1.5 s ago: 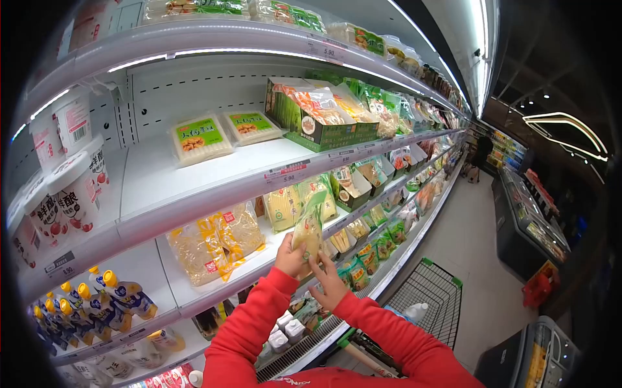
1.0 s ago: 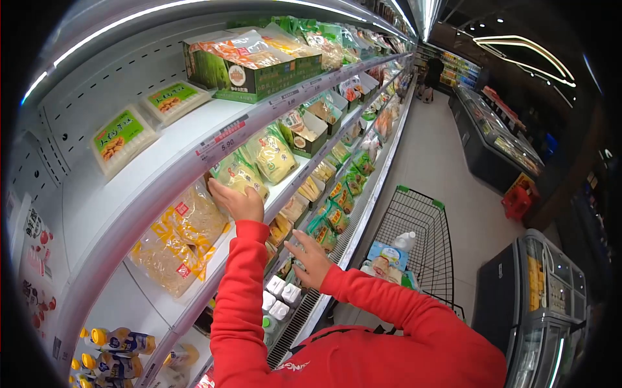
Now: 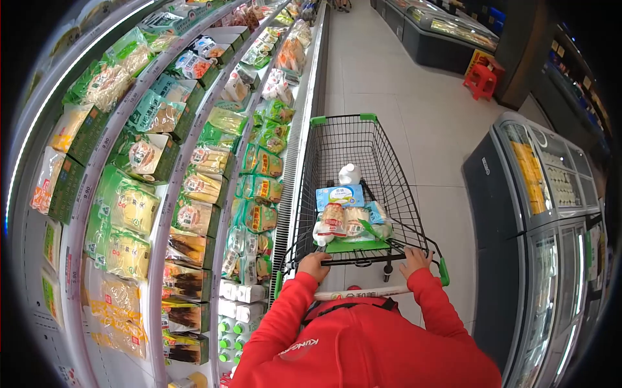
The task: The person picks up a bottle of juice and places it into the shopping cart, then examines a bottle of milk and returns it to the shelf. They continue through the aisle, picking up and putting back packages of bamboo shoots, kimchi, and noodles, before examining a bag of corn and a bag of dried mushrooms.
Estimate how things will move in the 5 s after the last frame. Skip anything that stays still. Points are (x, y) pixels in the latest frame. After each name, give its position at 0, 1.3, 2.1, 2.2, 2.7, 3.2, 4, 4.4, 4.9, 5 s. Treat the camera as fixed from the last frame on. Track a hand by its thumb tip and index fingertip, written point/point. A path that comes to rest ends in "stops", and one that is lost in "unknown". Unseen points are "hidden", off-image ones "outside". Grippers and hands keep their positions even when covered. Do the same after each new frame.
black wire shopping cart with green corners: (352, 196) (333, 114) (340, 80) (339, 74) (336, 52) (323, 41) stops
left hand: (327, 268)/(329, 258) (324, 144)/(327, 149) (320, 119)/(318, 124) (319, 111)/(317, 116) (324, 86)/(321, 86) (326, 75)/(331, 76) (259, 69)/(275, 60) (216, 50)/(232, 41) (191, 67)/(179, 77) (193, 67)/(180, 77)
right hand: (401, 265)/(405, 251) (391, 166)/(393, 163) (387, 130)/(388, 127) (386, 123)/(386, 120) (365, 85)/(362, 74) (309, 78)/(308, 82) (266, 68)/(270, 71) (226, 44)/(231, 48) (199, 59)/(197, 58) (199, 58)/(197, 57)

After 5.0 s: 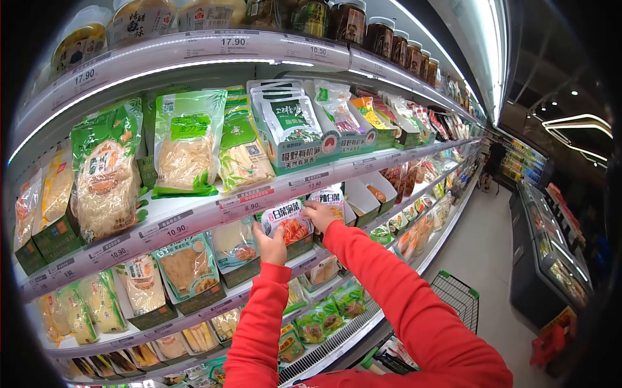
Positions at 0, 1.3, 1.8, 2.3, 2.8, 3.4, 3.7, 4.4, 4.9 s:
black wire shopping cart with green corners: (449, 310) (449, 310) (449, 310) (449, 310) (449, 310) (449, 310) (456, 329) (451, 320) (450, 313)
white and green kimchi packet: (286, 222) (409, 329) (400, 313) (356, 268) (298, 216) (299, 221) (311, 219) (311, 219) (285, 215)
left hand: (277, 226)/(256, 219) (397, 313)/(395, 309) (408, 325)/(413, 330) (331, 273)/(333, 268) (277, 223)/(275, 223) (330, 257)/(320, 240) (381, 298)/(379, 288) (371, 282)/(369, 269) (259, 205)/(253, 200)
right hand: (302, 210)/(306, 200) (425, 329)/(417, 328) (418, 340)/(410, 329) (363, 273)/(361, 262) (313, 220)/(312, 213) (371, 320)/(366, 316) outside outside (465, 375)/(463, 378)

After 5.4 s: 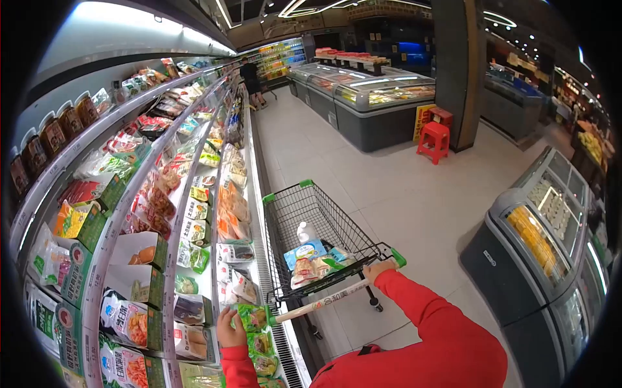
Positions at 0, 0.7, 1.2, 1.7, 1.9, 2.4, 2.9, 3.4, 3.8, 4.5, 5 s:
black wire shopping cart with green corners: (316, 247) (337, 227) (322, 196) (311, 174) (303, 169) (289, 150) (287, 137) (282, 127) (284, 120) (291, 108) (289, 105)
left hand: (233, 317)/(230, 312) (302, 279)/(295, 278) unknown
right hand: (366, 268)/(374, 273) (363, 261)/(366, 257) unknown

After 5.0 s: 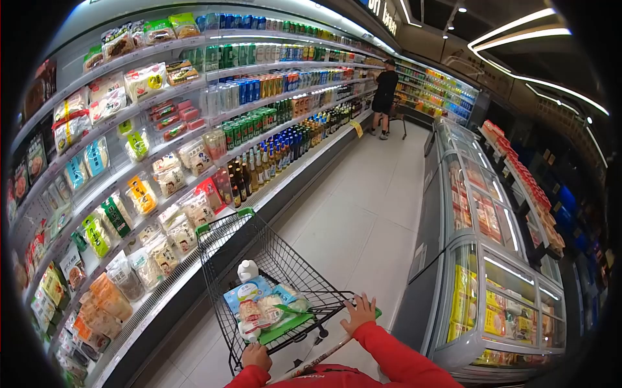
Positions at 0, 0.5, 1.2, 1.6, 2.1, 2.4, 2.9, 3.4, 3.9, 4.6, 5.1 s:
black wire shopping cart with green corners: (264, 291) (295, 266) (287, 249) (268, 246) (264, 233) (259, 228) (235, 239) (204, 258) (191, 265) (193, 261) (195, 273)
left hand: (264, 354)/(266, 352) (309, 330)/(312, 326) (330, 301)/(331, 298) (326, 282)/(325, 278) (321, 254)/(319, 252) (312, 236)/(314, 238) (287, 239)/(292, 242) (256, 254)/(262, 256) (239, 257)/(243, 259) (240, 261)/(246, 262) (245, 264)/(252, 265)
right hand: (343, 320)/(349, 302) (367, 268)/(368, 254) (352, 230)/(347, 220) (329, 214)/(322, 205) (296, 196)/(288, 191) (280, 191)/(268, 187) (254, 198)/(242, 200) (224, 211)/(211, 212) (207, 217)/(194, 219) (206, 218)/(195, 219) unknown

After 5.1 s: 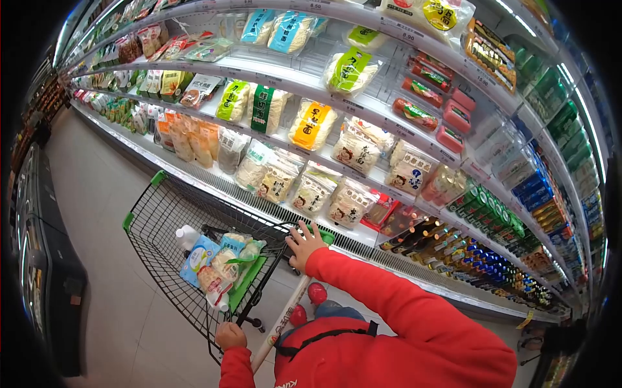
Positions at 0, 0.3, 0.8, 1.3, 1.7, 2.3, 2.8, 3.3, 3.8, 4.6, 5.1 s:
black wire shopping cart with green corners: (206, 257) (212, 262) (206, 268) (199, 263) (184, 261) (179, 244) (179, 217) (163, 200) (130, 192) (126, 182) (138, 186)
left hand: (231, 325)/(234, 330) (235, 330)/(237, 335) (234, 331)/(236, 336) (225, 326)/(228, 331) (215, 320)/(219, 326) (201, 301)/(206, 309) (192, 285)/(192, 286) (167, 270)/(170, 275) (139, 246)/(140, 250) (125, 234)/(127, 238) (128, 236)/(130, 240)

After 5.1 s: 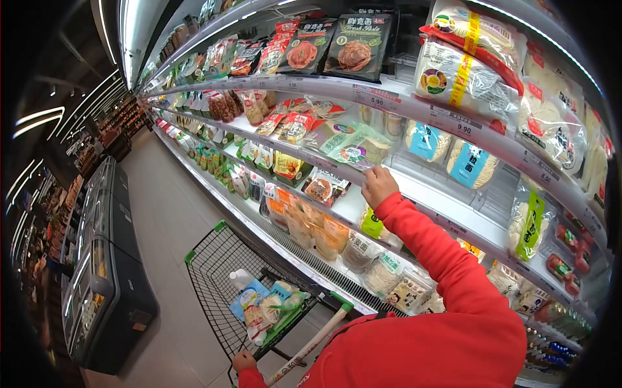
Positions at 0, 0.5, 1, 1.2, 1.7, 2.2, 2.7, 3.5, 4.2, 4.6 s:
black wire shopping cart with green corners: (256, 296) (252, 297) (247, 299) (245, 302) (239, 305) stops
clear pale green noodle packet with purple label: (356, 147) (353, 144) (337, 141) (326, 183) (270, 347) (250, 342) (272, 333) stops
left hand: (245, 352)/(247, 354) (252, 339)/(254, 343) (253, 339)/(254, 342) (254, 336)/(256, 338) (243, 357)/(267, 332) (253, 365)/(243, 353) (259, 358)/(255, 349) (259, 352)/(261, 345) stops
right hand: (365, 186)/(365, 178) (360, 165)/(356, 163) (355, 136)/(350, 133) (336, 150)/(334, 149) (244, 336)/(244, 336) (249, 334)/(235, 335) (292, 326)/(289, 323) (299, 332)/(300, 325) (305, 340)/(295, 327) (306, 339)/(295, 330)

